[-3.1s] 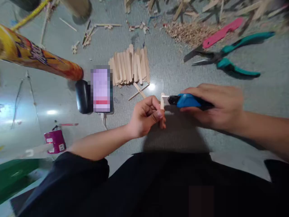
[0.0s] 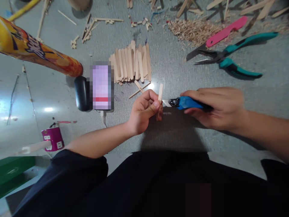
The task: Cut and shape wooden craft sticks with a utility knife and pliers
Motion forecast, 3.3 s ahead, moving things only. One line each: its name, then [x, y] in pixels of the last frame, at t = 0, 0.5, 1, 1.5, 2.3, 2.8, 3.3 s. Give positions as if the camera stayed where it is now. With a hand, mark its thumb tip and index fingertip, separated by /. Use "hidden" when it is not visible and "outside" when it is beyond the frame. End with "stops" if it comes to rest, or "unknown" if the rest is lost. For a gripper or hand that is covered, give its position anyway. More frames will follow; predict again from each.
wooden craft stick: [160, 98] [162, 102] [161, 106] [158, 101] [161, 99] [161, 105] [161, 106]
left hand: [165, 102]/[153, 105] [167, 106]/[155, 107] [168, 116]/[155, 114] [166, 104]/[154, 106] [166, 102]/[157, 105] [169, 115]/[155, 113] [172, 115]/[155, 111]

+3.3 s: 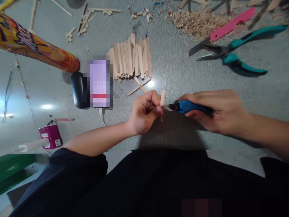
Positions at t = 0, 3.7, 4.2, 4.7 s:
blue utility knife: hidden [189, 101] [189, 104] [188, 107]
wooden craft stick: [162, 103] [161, 95] [162, 100] [162, 103]
left hand: [173, 113]/[156, 108] [164, 99]/[159, 104] [165, 106]/[154, 106] [171, 114]/[154, 110]

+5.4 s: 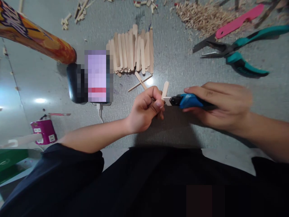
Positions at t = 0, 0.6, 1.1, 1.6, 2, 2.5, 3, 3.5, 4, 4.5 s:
left hand: [171, 105]/[154, 105] [168, 100]/[155, 104] [172, 111]/[155, 110] [170, 102]/[155, 105] [171, 99]/[155, 102] [170, 100]/[159, 101] [173, 108]/[155, 106] [173, 101]/[157, 100] [173, 97]/[159, 100] [175, 110]/[156, 107]
right hand: [180, 114]/[177, 95] [183, 112]/[178, 101] [186, 112]/[175, 108] [182, 109]/[183, 95] [188, 110]/[182, 100] [184, 110]/[180, 102] [183, 110]/[177, 104] [182, 108]/[183, 98] [187, 105]/[179, 102] [183, 111]/[177, 104]

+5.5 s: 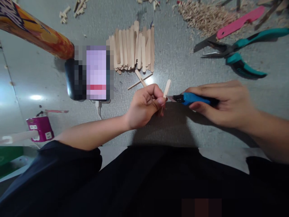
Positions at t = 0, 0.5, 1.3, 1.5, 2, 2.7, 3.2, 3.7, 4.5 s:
left hand: [179, 104]/[158, 102] [177, 93]/[159, 99] [179, 102]/[157, 101] [179, 101]/[157, 101] [174, 90]/[157, 96] [173, 102]/[157, 102] [172, 102]/[157, 103] [173, 97]/[158, 99] [176, 96]/[158, 100]

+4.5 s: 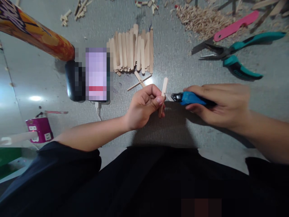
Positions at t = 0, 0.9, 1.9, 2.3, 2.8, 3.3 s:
blue utility knife: [190, 99] [189, 105] [189, 104] [189, 103] [200, 95] [191, 96]
left hand: [174, 98]/[158, 101] [175, 112]/[155, 106] [175, 98]/[156, 99] [174, 106]/[157, 104] [168, 93]/[164, 99] [168, 91]/[159, 95]
right hand: [183, 106]/[178, 100] [184, 113]/[180, 116] unknown

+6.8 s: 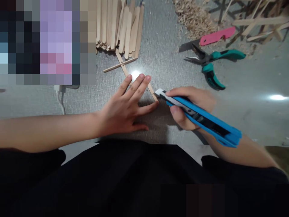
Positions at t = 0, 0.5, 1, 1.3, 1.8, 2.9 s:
blue utility knife: [198, 117] [192, 115] [190, 114] [188, 116] [186, 121] [201, 122]
right hand: [167, 108]/[164, 98] [165, 102]/[162, 95] [165, 104]/[161, 97] [165, 106]/[159, 99] [161, 106]/[156, 103] [172, 111]/[177, 98]

